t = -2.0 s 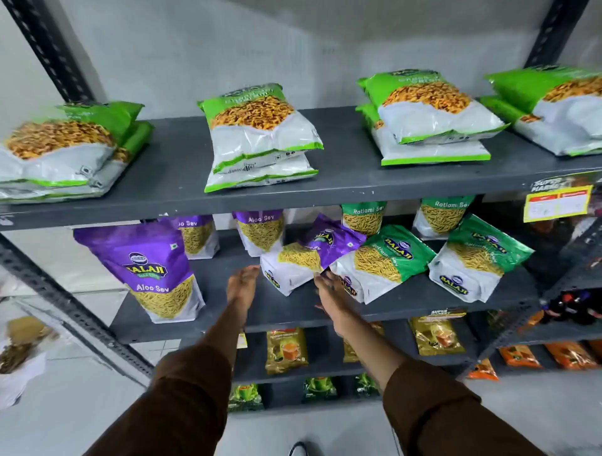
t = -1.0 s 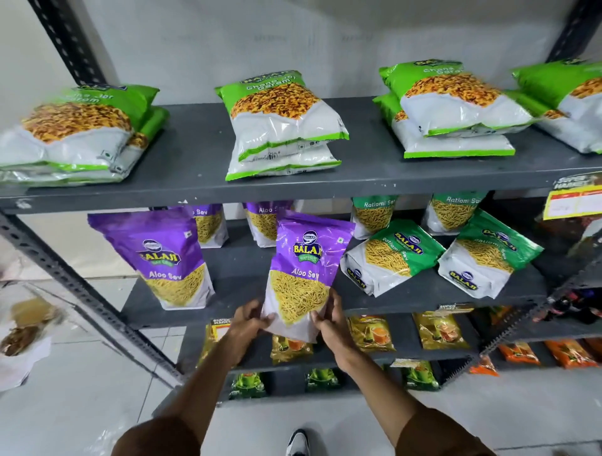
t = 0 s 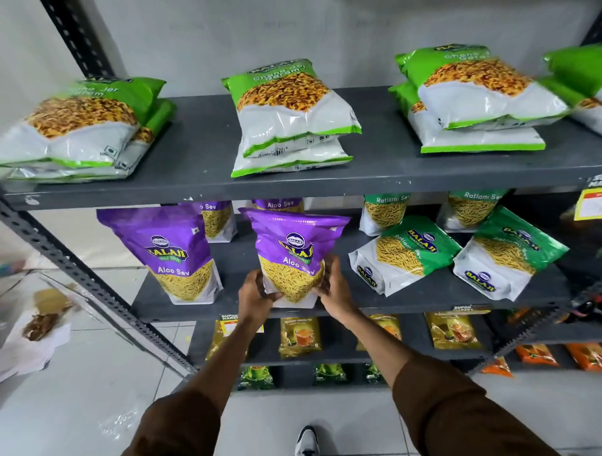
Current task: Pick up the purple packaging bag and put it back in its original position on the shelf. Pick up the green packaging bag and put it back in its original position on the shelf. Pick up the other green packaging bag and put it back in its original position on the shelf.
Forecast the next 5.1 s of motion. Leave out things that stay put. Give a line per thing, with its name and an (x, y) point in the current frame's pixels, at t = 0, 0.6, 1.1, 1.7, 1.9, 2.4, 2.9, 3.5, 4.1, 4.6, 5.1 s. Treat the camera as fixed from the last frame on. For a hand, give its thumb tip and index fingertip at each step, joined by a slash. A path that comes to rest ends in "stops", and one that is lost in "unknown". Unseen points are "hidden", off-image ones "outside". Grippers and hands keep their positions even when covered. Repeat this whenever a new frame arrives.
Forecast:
purple Balaji Aloo Sev bag: (293, 258) (276, 251) stops
green Balaji Ratlami Sev bag: (403, 254) (403, 254) (401, 250) (403, 275) (412, 282) (443, 277) (423, 255) (406, 240) (420, 237) stops
green Balaji Ratlami Sev bag: (505, 254) (505, 254) (505, 254) (505, 254) (505, 254) (505, 254) (505, 254) (505, 254) (502, 256) (506, 260) (523, 274)
left hand: (284, 299)/(268, 278) (275, 288)/(248, 276) (371, 245)/(366, 246) (386, 316)/(378, 304) (405, 336)/(387, 311) (430, 343)/(408, 308) (413, 302)/(391, 277) (397, 279)/(379, 253) (481, 248)/(462, 245) (493, 264)/(489, 264) (509, 319)/(499, 299)
right hand: (314, 294)/(319, 262) (307, 276)/(315, 242) (404, 259)/(416, 272) (423, 323)/(429, 294) (439, 334)/(447, 303) (468, 335)/(483, 301) (443, 298)/(448, 269) (425, 275)/(430, 252) (523, 269)/(526, 267) (524, 291)/(529, 279) (559, 331)/(563, 299)

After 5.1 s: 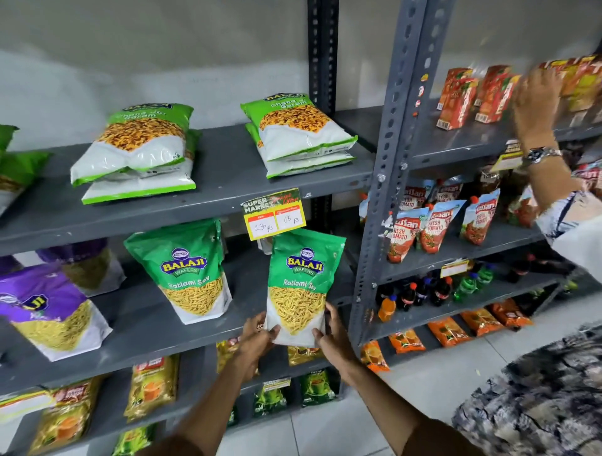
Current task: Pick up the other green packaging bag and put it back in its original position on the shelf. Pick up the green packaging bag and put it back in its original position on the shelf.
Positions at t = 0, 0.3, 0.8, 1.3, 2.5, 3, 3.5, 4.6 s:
green Balaji Ratlami Sev bag: (301, 287) (299, 307) (294, 312) (291, 274) (294, 255) (298, 251) (302, 255) (302, 255)
left hand: (279, 334)/(272, 317) (286, 374)/(268, 346) (282, 384)/(266, 353) (282, 320)/(267, 303) (281, 289)/(263, 273) (294, 283)/(276, 268) (198, 312)/(183, 306) (179, 302)/(157, 290)
right hand: (315, 335)/(321, 304) (318, 367)/(330, 330) (318, 371)/(327, 338) (315, 312)/(316, 286) (300, 284)/(316, 264) (303, 276)/(322, 257) (228, 295)/(237, 272) (202, 294)/(226, 272)

